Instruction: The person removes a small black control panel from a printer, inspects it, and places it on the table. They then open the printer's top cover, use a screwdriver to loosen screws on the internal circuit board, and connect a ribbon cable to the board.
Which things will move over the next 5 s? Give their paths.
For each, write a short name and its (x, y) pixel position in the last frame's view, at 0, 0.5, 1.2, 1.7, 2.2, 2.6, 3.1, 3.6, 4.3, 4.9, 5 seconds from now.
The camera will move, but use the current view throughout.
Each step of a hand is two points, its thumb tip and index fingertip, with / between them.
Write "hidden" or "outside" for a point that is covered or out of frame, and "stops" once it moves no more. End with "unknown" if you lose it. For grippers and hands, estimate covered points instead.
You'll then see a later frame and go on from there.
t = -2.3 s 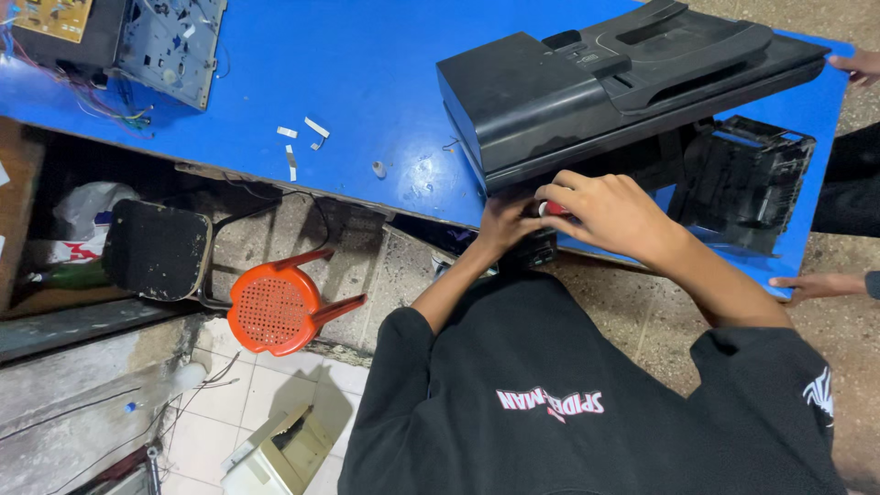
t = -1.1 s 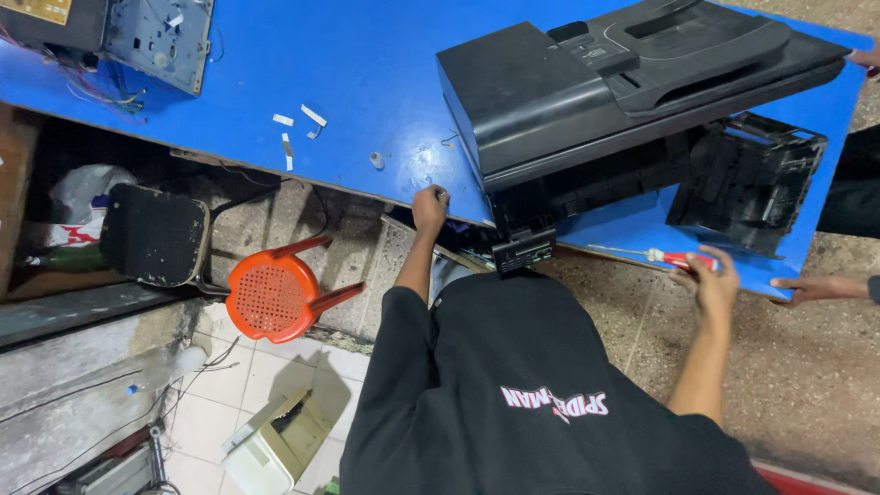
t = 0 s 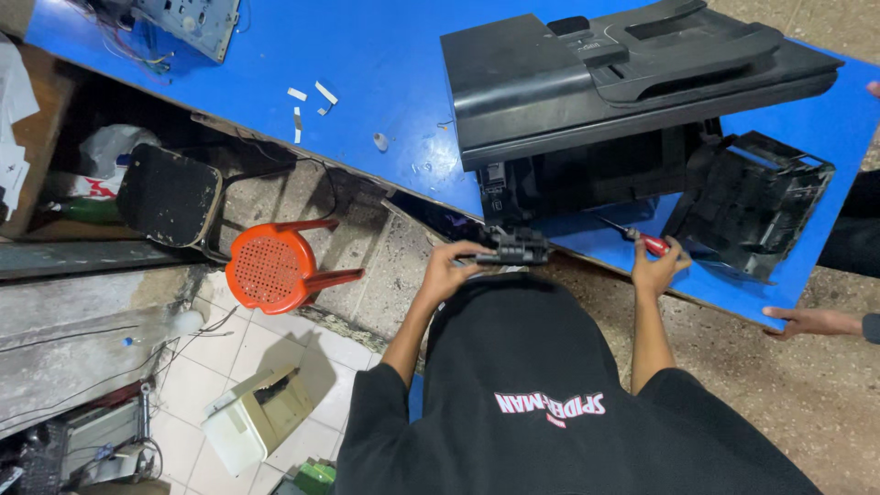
small black control panel with ribbon cable: (512, 252) (526, 273) (483, 270) (460, 246) (457, 241) (458, 241) (459, 253) (461, 255) (475, 250) (462, 246) (462, 244)
left hand: (486, 266)/(489, 250) (500, 293)/(505, 284) (453, 237)/(440, 222) (414, 200)/(395, 170) (415, 209)/(428, 196) (432, 274)/(434, 260) (439, 304)/(447, 296) (446, 304)/(462, 320) (471, 302)/(456, 210) (416, 227)/(449, 227) (418, 227)/(449, 230)
right hand: (638, 229)/(677, 223) (557, 271)/(543, 252) (491, 281)/(500, 254) (465, 274)/(485, 237) (465, 274)/(489, 233) (468, 282)/(491, 238) (475, 298)/(502, 251) (485, 296)/(517, 242) (507, 263)/(498, 212) (486, 246)/(491, 206) (486, 245)/(491, 204)

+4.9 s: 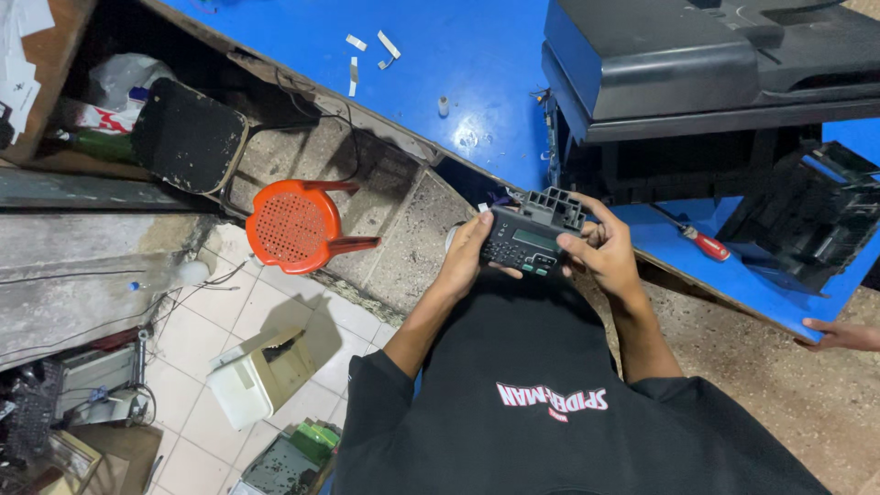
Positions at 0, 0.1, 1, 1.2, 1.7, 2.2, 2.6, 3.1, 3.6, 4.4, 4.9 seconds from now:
small black control panel with ribbon cable: (531, 237) (531, 235) (534, 236) (533, 237) (565, 256) (565, 260) (565, 277) (573, 295) (573, 296) (577, 300) (582, 300)
left hand: (487, 213)/(517, 216) (488, 213)/(516, 218) (526, 257)/(522, 212) (527, 257)/(524, 216) (533, 308)/(560, 254) (548, 300)/(488, 227) (542, 344)/(509, 206) (545, 357)/(518, 231) (543, 356)/(513, 231) (543, 361)/(522, 234) (545, 362)/(526, 234)
right hand: (560, 239)/(565, 197) (561, 237)/(565, 196) (569, 234)/(566, 200) (570, 236)/(570, 199) (598, 308)/(575, 187) (585, 319)/(586, 201) (582, 334)/(584, 219) (590, 354)/(606, 241) (589, 357)/(603, 254) (586, 361)/(613, 306) (587, 352)/(595, 270)

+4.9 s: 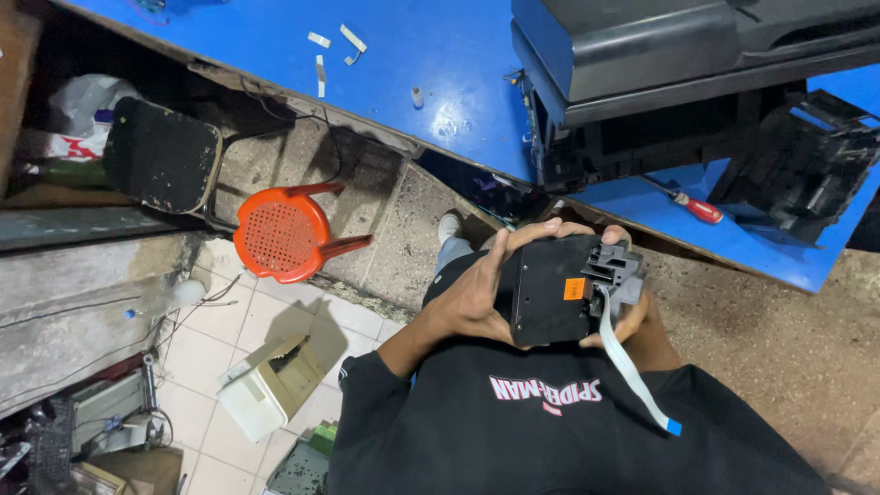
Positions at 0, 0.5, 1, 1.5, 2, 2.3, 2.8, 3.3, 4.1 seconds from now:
small black control panel with ribbon cable: (569, 287) (569, 287) (546, 251) (547, 253) (547, 249) (547, 251) (538, 248) (543, 258) (519, 256)
left hand: (536, 354)/(503, 230) (537, 350)/(517, 224) (530, 313)/(499, 203) (526, 308)/(515, 228) (523, 300)/(522, 227) (525, 304)/(525, 241) (534, 263)/(525, 203) (532, 275)/(543, 244) (514, 275)/(520, 240)
right hand: (579, 337)/(580, 254) (573, 347)/(587, 285) (586, 270)/(594, 190) (585, 252)/(582, 212) (580, 248)/(589, 209) (589, 248)/(584, 210) (566, 256)/(568, 221) (566, 273)/(571, 246) (549, 276)/(556, 235)

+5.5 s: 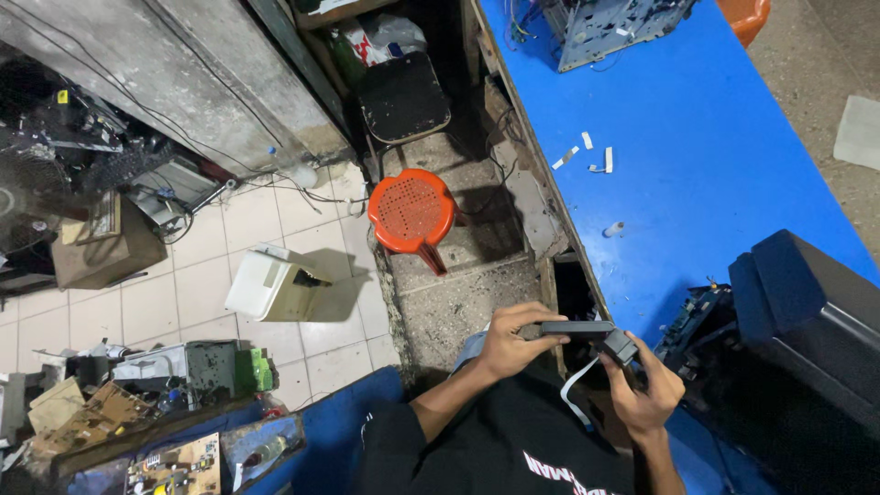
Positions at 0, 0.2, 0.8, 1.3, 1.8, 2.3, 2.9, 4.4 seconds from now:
small black control panel with ribbon cable: (580, 334) (584, 334) (614, 345) (618, 351) (618, 326) (629, 289) (632, 276) (639, 251)
left hand: (565, 341)/(565, 318) (569, 340)/(568, 316) (597, 341)/(601, 322) (605, 340)/(618, 325) (607, 318)/(619, 303) (613, 293)/(628, 284) (625, 287)/(637, 276) (616, 273)/(650, 249)
right hand: (604, 351)/(632, 331) (609, 356)/(635, 336) (630, 371)/(662, 354) (631, 381)/(667, 374) (681, 429)/(719, 434) outside outside (564, 464)/(565, 463)

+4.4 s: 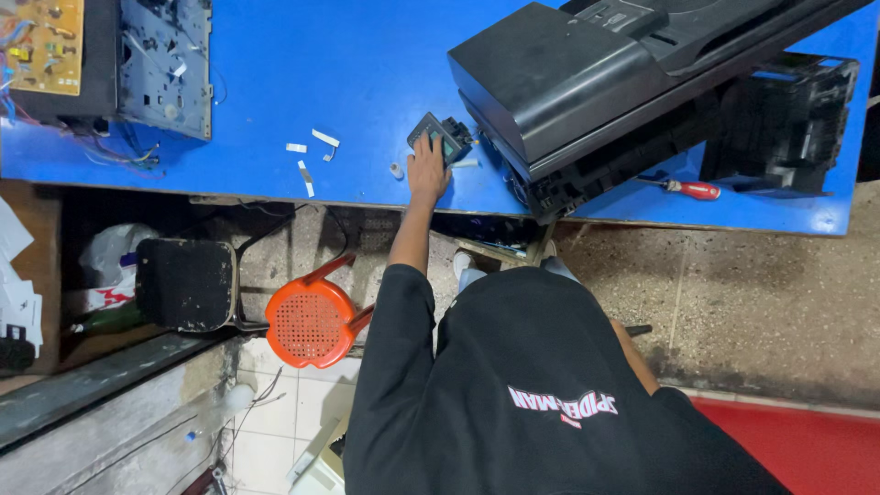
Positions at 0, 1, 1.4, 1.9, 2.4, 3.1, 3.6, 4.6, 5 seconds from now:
red-handled screwdriver: (678, 186) (678, 186) (678, 186) (678, 186) (678, 186) (678, 186) (678, 186) (678, 186) (682, 204)
small black control panel with ribbon cable: (439, 139) (461, 155) stops
black printer with hinged top cover: (612, 85) (624, 88) (644, 90) (656, 87) (660, 89) (652, 90) (664, 94) (643, 100) (636, 93)
left hand: (449, 172)/(439, 132) (607, 139)/(623, 67) (610, 133)/(626, 66) (615, 134)/(634, 66) (589, 154)/(629, 62) (570, 158)/(635, 64) (564, 148)/(635, 67) (558, 147)/(618, 39) (554, 144)/(613, 35)
right hand: (588, 322)/(589, 317) (609, 183)/(603, 169) (596, 179)/(580, 156) (576, 176)/(571, 160) (593, 143)/(596, 132) (587, 148)/(597, 125) (628, 161)/(646, 137) (619, 183)/(636, 146) (629, 207)/(639, 186)

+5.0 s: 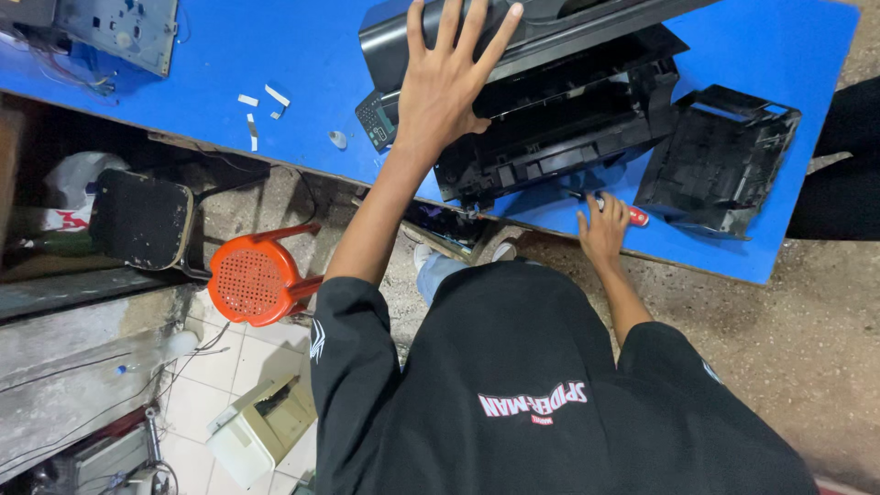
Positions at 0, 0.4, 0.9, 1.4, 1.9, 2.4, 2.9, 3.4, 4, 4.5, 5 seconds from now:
black printer with hinged top cover: (536, 69) (529, 69) (524, 71) (528, 66) (532, 69) (532, 71) (530, 76) (531, 74) (527, 78) (529, 85) (537, 94)
black plastic printer casing panel: (718, 161) (718, 161) (718, 161) (718, 161) (718, 161) (718, 161) (718, 161) (716, 159) (742, 138) (722, 140) (704, 161)
left hand: (475, 122)/(519, 3) (473, 125)/(510, 4) (469, 125)/(508, 9) (472, 124)/(510, 5) (481, 116)/(511, 3) (478, 102)/(511, 3) (456, 64)/(512, 3) (458, 66)/(514, 10) (461, 71)/(512, 20) (470, 88)/(522, 44) (474, 91)/(521, 51)
right hand: (577, 210)/(589, 189) (601, 217)/(591, 203) (597, 194)/(604, 178) (609, 85)/(587, 82) (584, 120)/(579, 125) (572, 136)/(571, 136) (586, 170)/(586, 149) (665, 195)/(687, 177) (732, 151)/(750, 149) (734, 148)/(743, 146) (714, 177)/(721, 179)

